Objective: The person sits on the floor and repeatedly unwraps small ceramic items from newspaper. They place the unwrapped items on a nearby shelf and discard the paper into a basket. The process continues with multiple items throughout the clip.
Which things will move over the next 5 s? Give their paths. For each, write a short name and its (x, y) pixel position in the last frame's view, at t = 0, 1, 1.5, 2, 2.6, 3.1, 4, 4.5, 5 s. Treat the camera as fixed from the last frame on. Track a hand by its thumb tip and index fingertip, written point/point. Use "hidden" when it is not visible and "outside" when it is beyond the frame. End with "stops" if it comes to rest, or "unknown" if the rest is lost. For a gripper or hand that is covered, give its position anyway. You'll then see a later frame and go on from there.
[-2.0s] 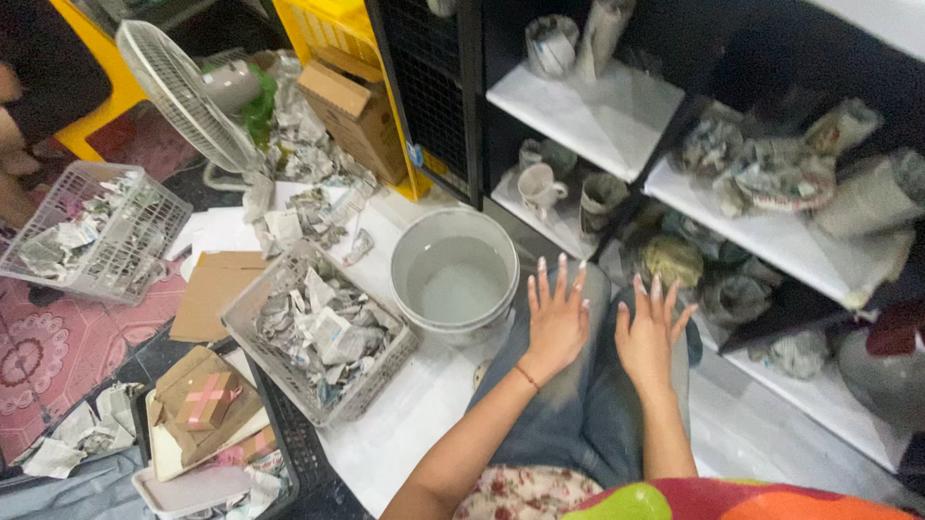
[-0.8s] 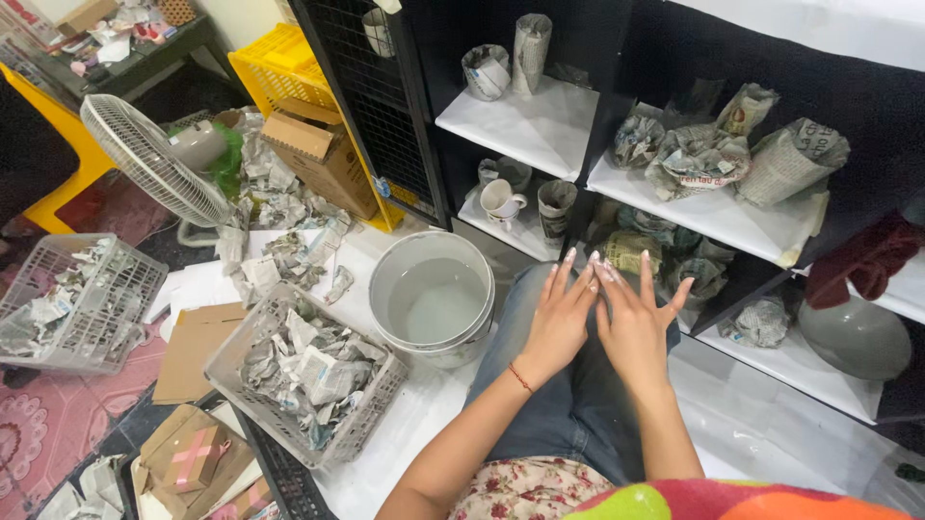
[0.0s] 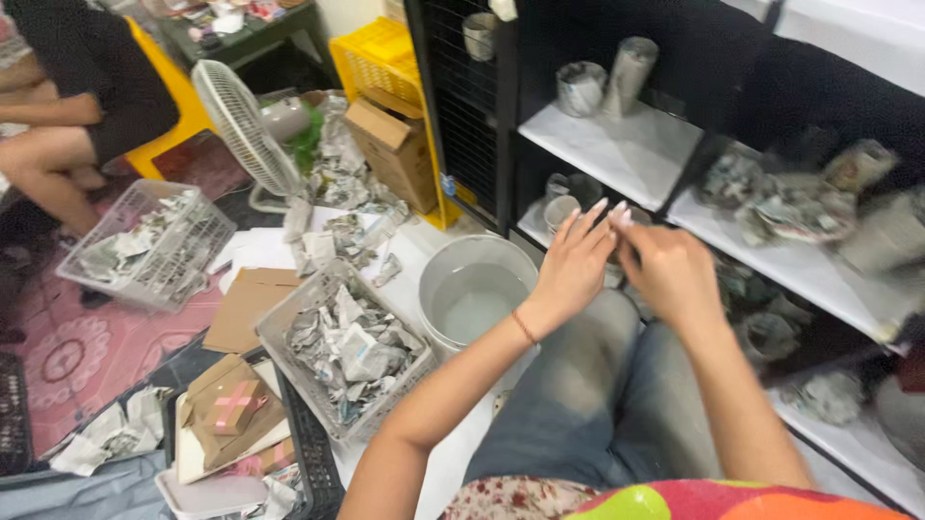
blue patterned ceramic mug: hidden hidden hidden hidden hidden (649, 389) (687, 382) (661, 387) (623, 246)
newspaper wrapper of the mug: (580, 90) (577, 102) (581, 233) (601, 323) (629, 354) (639, 386) (671, 371) (679, 386) (595, 335)
left hand: (599, 254)/(616, 226) (550, 154)/(549, 139) (542, 213)/(574, 211) (573, 310)/(583, 287) (590, 317)/(638, 324) (611, 354)/(651, 361) (631, 371)/(614, 321) (630, 407)/(649, 357) (594, 274)/(621, 239)
right hand: (624, 248)/(620, 227) (577, 122)/(574, 117) (578, 264)/(574, 250) (587, 370)/(593, 329) (646, 398)/(658, 381) (618, 420)/(669, 352) (724, 388)/(701, 369) (720, 373)/(680, 361) (621, 294)/(651, 238)

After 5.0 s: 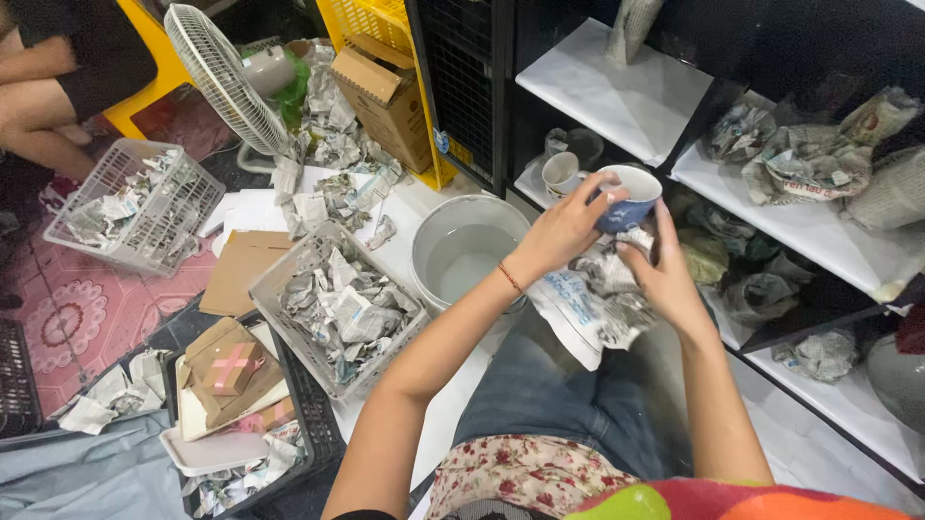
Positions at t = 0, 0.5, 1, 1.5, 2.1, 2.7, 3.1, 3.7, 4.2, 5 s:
blue patterned ceramic mug: (626, 199) (611, 130) (664, 112) (657, 112) (665, 111) (665, 111) (665, 111) (665, 111) (665, 111) hidden
newspaper wrapper of the mug: (596, 293) (635, 260) (679, 269) (647, 254) (638, 295) (643, 325) (640, 352) (624, 343) (580, 321) (465, 298)
left hand: (596, 230)/(624, 192) (610, 167)/(606, 138) (656, 149)/(663, 111) (650, 139)/(622, 95) (609, 279)/(617, 272) (614, 328)/(622, 313) (612, 324)/(626, 311) (611, 330)/(628, 282) (555, 307)/(549, 239) (449, 317)/(455, 302)
right hand: (623, 249)/(655, 190) (656, 231)/(668, 192) (704, 245)/(706, 223) (694, 224)/(708, 202) (731, 284)/(747, 254) (680, 349)/(695, 320) (700, 355)/(686, 337) (689, 366)/(676, 368) (625, 340)/(625, 300) (491, 314)/(485, 301)

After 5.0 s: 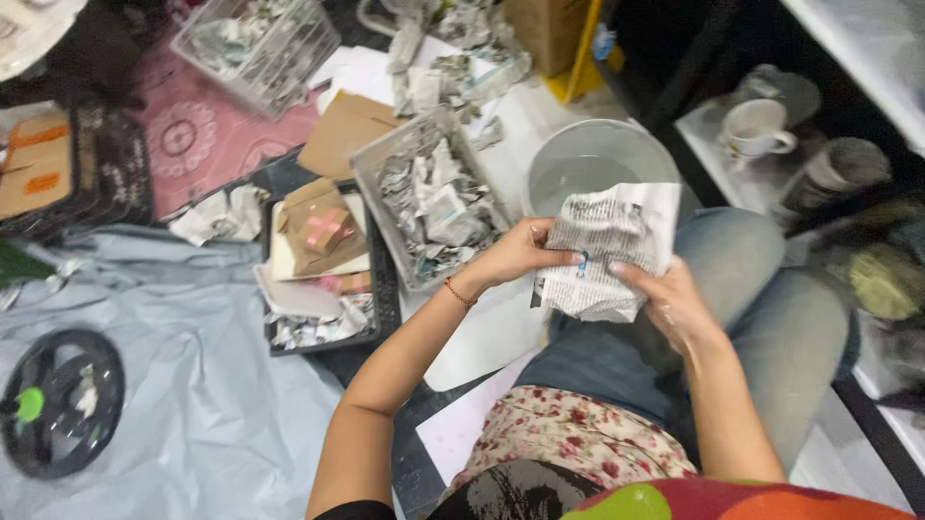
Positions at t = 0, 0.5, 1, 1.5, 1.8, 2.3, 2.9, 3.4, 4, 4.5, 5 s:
newspaper wrapper of the mug: (607, 251) (544, 262) (496, 259) (387, 207) (387, 207) (402, 250) (416, 257) (428, 262) hidden hidden hidden
gray plastic basket of newspaper scraps: (431, 202) (431, 202) (431, 202) (431, 202) (449, 225) (468, 272) stops
left hand: (569, 263)/(579, 247) (512, 258)/(521, 239) (471, 273)/(482, 243) (454, 264)/(438, 235) (476, 295)/(479, 289) (444, 277)/(446, 267) (434, 270)/(420, 253) (478, 278)/(464, 259) (733, 117)/(752, 75) outside outside
right hand: (621, 274)/(614, 256) (605, 266)/(583, 272) (529, 246)/(517, 237) (490, 272)/(487, 263) (498, 282)/(497, 272) (472, 278)/(458, 247) (496, 265)/(496, 261) (509, 257)/(508, 244) (754, 115)/(770, 88) outside outside

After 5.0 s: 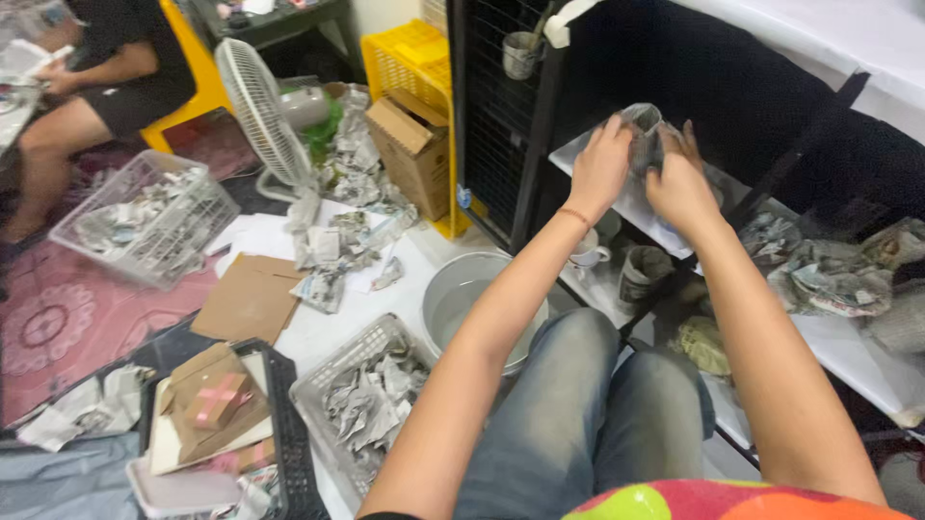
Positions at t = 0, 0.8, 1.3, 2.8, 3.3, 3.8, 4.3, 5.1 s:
newspaper wrapper of the glass: (642, 142) (587, 433) (602, 465) (609, 440) (582, 441) (566, 439) (545, 422) (552, 410)
left hand: (632, 148)/(637, 134) (528, 434)/(540, 420) (580, 489)/(577, 465) (568, 455)/(557, 391) (597, 493)/(571, 435) (578, 476)/(562, 418) (498, 420)/(511, 397) (452, 407)/(489, 392)
right hand: (649, 170)/(660, 121) (591, 414)/(619, 384) (608, 435)/(639, 414) (649, 447)/(617, 411) (627, 456)/(603, 418) (602, 467)/(610, 416) (588, 419)/(615, 395) (595, 426)/(602, 384)

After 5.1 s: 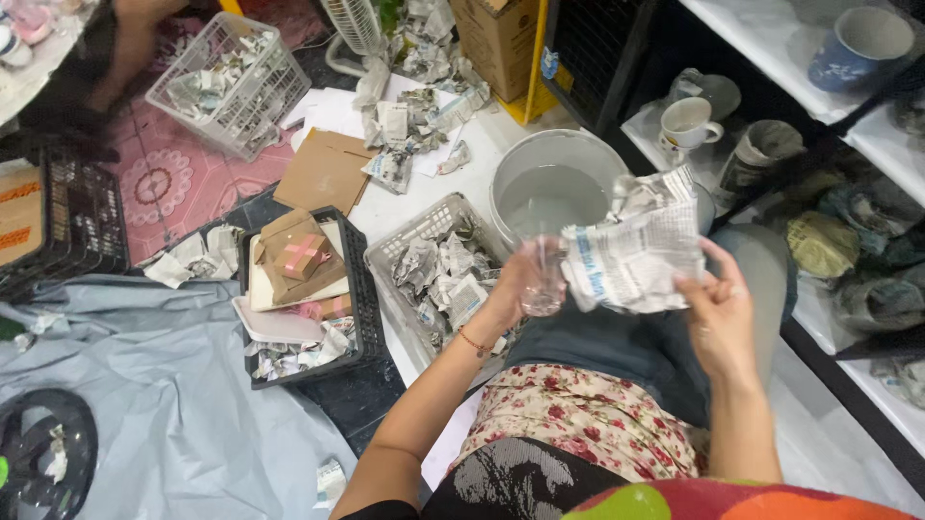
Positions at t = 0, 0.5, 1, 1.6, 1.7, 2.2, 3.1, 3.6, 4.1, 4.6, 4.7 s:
tall clear drinking glass: (543, 276) (624, 299) (606, 310) (583, 282) (612, 309) (603, 298) (595, 287) (597, 297) (580, 277) (583, 276) (597, 280)
newspaper wrapper of the glass: (636, 253) (682, 327) (719, 334) (726, 314) (734, 320) (718, 302) (712, 325) (682, 323) (666, 304) (685, 297) (679, 296)
left hand: (528, 244)/(564, 240) (640, 314)/(675, 295) (595, 283)/(665, 314) (597, 260)/(646, 287) (633, 276)/(674, 309) (629, 275)/(672, 303) (611, 252)/(658, 302) (633, 277)/(679, 291) (615, 239)/(658, 263) (623, 239)/(656, 265) (640, 243)/(672, 265)
right hand: (676, 278)/(690, 240) (733, 324)/(726, 304) (768, 327)/(769, 296) (758, 343)/(755, 317) (752, 345)/(747, 316) (730, 335)/(730, 313) (794, 385)/(751, 355) (700, 284)/(709, 278) (695, 270)/(707, 266) (724, 272)/(732, 270) (716, 269)/(723, 266)

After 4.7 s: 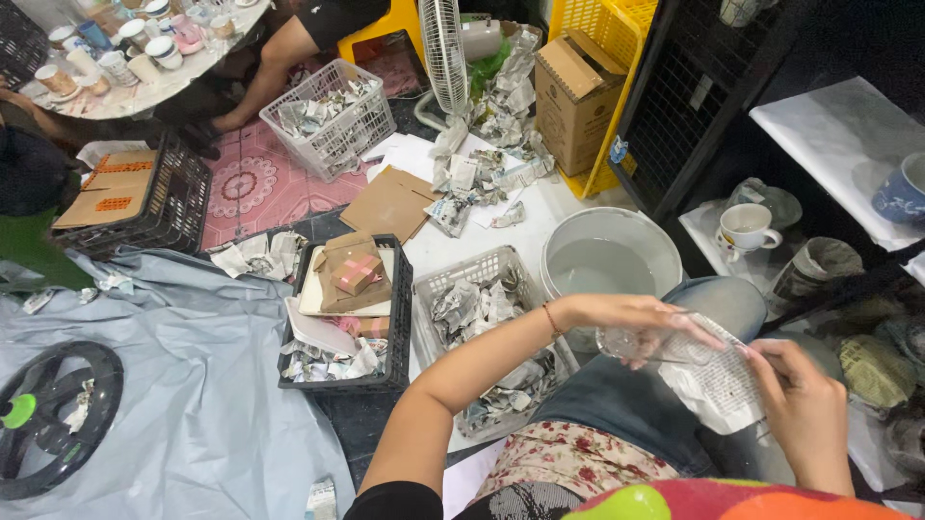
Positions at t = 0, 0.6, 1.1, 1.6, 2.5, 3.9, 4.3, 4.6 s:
blue patterned ceramic mug: (902, 191) (902, 191) (902, 191) (902, 191) (902, 191) (902, 191) outside outside
tall clear drinking glass: (633, 342) (631, 343) (612, 343) (639, 351) (505, 345) (875, 110) (914, 104) outside
newspaper wrapper of the glass: (711, 376) (703, 387) (761, 382) (709, 363) (505, 302) hidden hidden hidden
left hand: (680, 314)/(708, 343) (685, 338)/(705, 355) (667, 343)/(686, 355) (687, 340)/(695, 355) (493, 325)/(503, 313) (884, 139)/(865, 90) (909, 130)/(900, 75) (915, 132)/(904, 87)
right hand: (751, 358)/(758, 356) (735, 365)/(750, 357) (800, 344)/(801, 347) (708, 343)/(719, 313) (487, 337)/(494, 298) (866, 178)/outside (888, 175)/outside (899, 174)/outside

